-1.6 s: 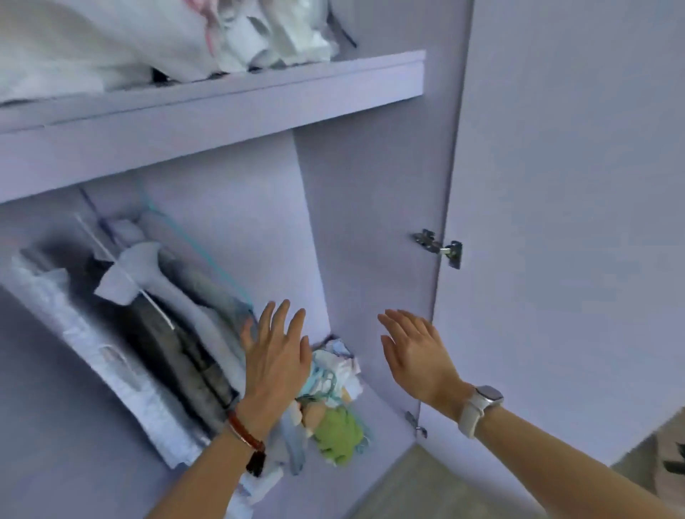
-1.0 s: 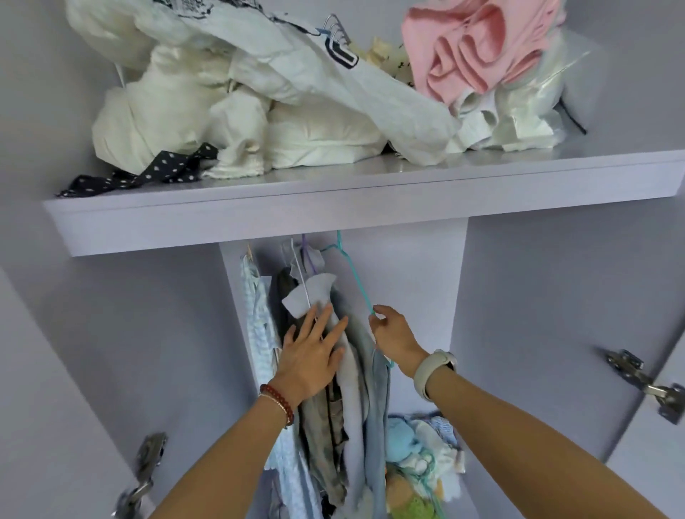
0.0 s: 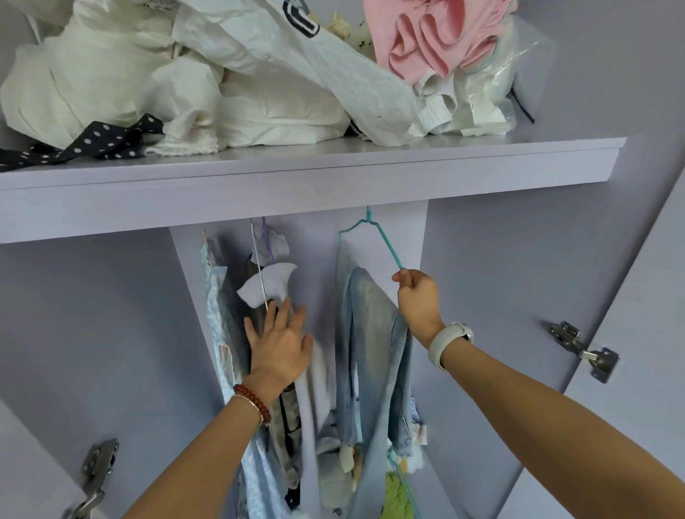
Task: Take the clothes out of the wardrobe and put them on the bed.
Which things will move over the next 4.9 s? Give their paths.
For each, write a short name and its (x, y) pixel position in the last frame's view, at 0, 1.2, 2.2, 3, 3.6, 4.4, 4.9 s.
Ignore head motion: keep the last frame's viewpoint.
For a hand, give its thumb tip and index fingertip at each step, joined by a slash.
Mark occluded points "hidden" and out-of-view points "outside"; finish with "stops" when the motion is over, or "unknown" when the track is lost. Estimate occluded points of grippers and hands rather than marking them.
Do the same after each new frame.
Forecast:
light blue jeans on teal hanger: (371, 358) outside hidden hidden hidden outside outside
left hand: (306, 331)/(302, 300) (538, 400)/(547, 416) unknown
right hand: (407, 274)/(391, 279) outside unknown

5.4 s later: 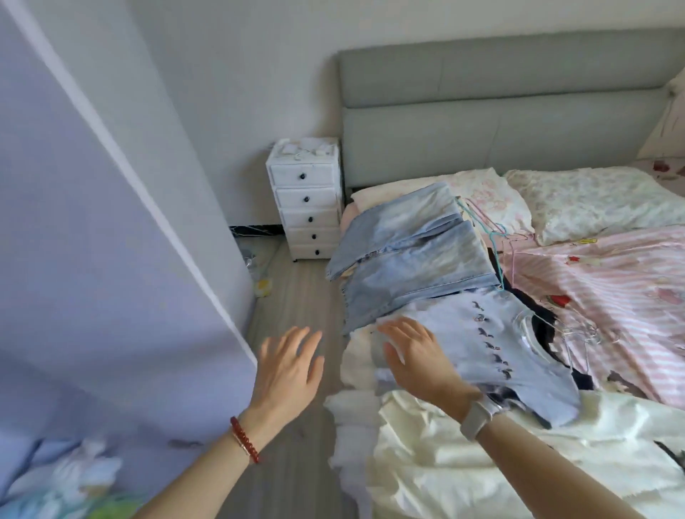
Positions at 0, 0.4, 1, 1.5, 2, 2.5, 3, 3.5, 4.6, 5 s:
gray lettered sweater on purple hanger: hidden outside outside outside outside outside outside (333, 466) outside outside
left hand: (318, 358)/(316, 344) outside unknown
right hand: (384, 339)/(376, 319) (54, 436)/(41, 411) outside unknown

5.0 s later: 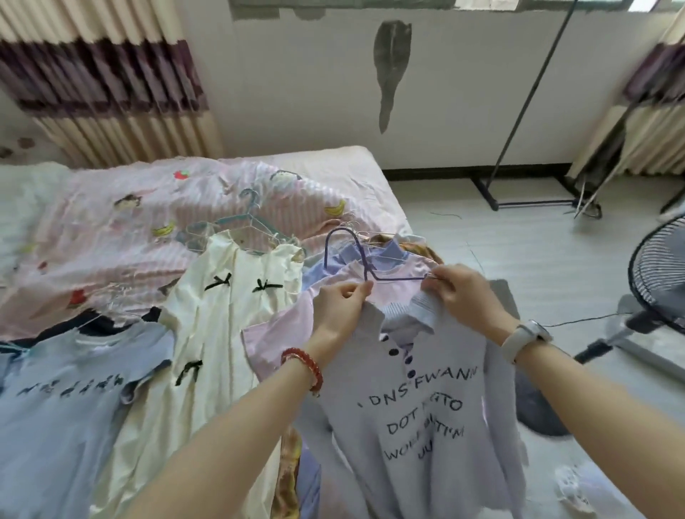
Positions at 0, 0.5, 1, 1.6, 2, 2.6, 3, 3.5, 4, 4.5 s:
gray lettered sweater on purple hanger: (412, 412) (416, 325) (406, 327) (406, 327) hidden hidden hidden hidden hidden hidden
left hand: (372, 279)/(375, 293) (373, 291)/(356, 273) (296, 321)/(283, 302) outside unknown
right hand: (427, 281)/(426, 285) (416, 235)/(415, 225) (349, 280)/(343, 266) outside unknown

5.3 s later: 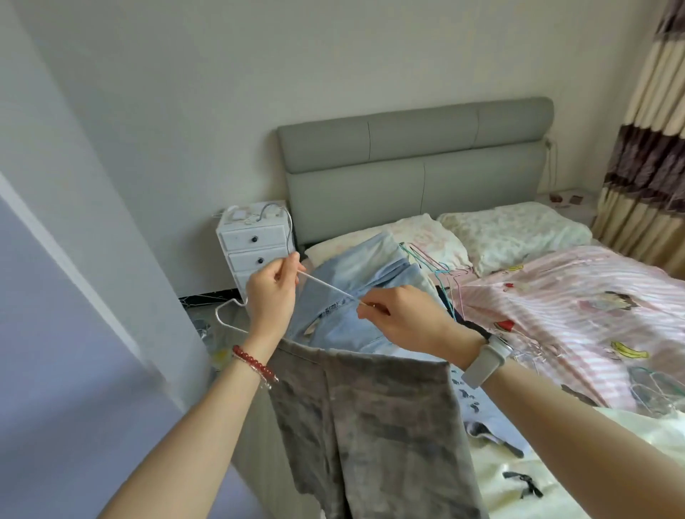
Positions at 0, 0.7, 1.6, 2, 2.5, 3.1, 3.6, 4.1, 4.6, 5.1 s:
camouflage pants on white hanger: (375, 433) (331, 286) (369, 313) stops
left hand: (293, 253)/(305, 274) (346, 223)/(337, 207) (367, 314)/(363, 301) (355, 306)/(352, 293) (236, 505)/(232, 475) unknown
right hand: (361, 302)/(364, 316) (392, 219)/(388, 228) (431, 282)/(438, 269) (411, 298)/(413, 288) (304, 444)/(300, 424) outside unknown

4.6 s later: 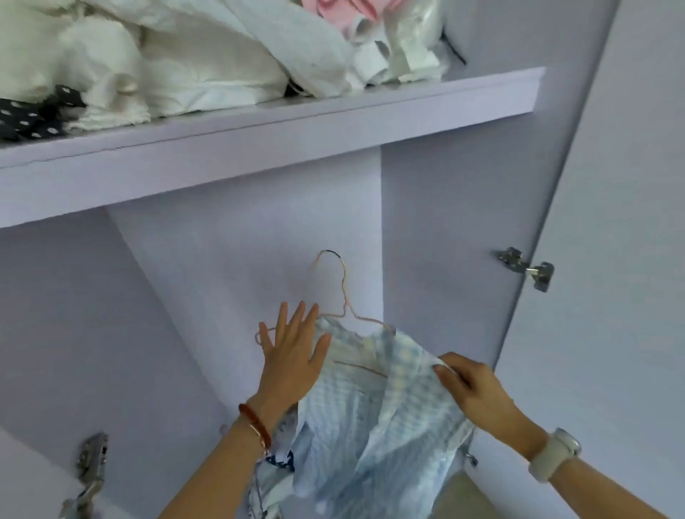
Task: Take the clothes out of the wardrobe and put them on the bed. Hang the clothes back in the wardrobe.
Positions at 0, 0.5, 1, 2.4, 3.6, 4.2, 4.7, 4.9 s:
blue gingham dress on hanger: (369, 428) outside outside hidden hidden hidden hidden hidden
left hand: (323, 331)/(312, 298) (630, 469)/(622, 487) outside unknown
right hand: (434, 367)/(435, 382) outside outside unknown

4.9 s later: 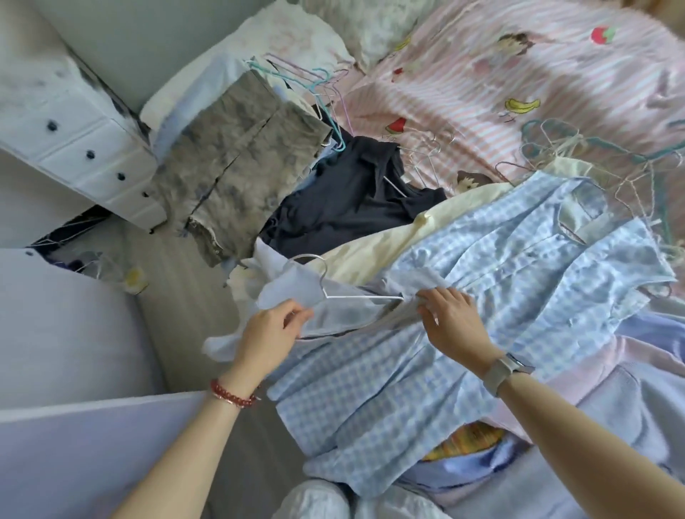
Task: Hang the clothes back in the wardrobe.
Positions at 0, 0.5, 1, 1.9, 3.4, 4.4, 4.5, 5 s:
gray printed T-shirt on white hanger: (321, 300) (171, 455) outside outside hidden hidden hidden hidden
black top on wire hanger: (342, 198) (342, 198) (342, 198) (342, 198) (342, 198) (348, 216) (347, 211) (377, 152)
left hand: (307, 309)/(301, 323) outside outside unknown
right hand: (423, 305)/(418, 298) (169, 431)/(174, 423) outside unknown

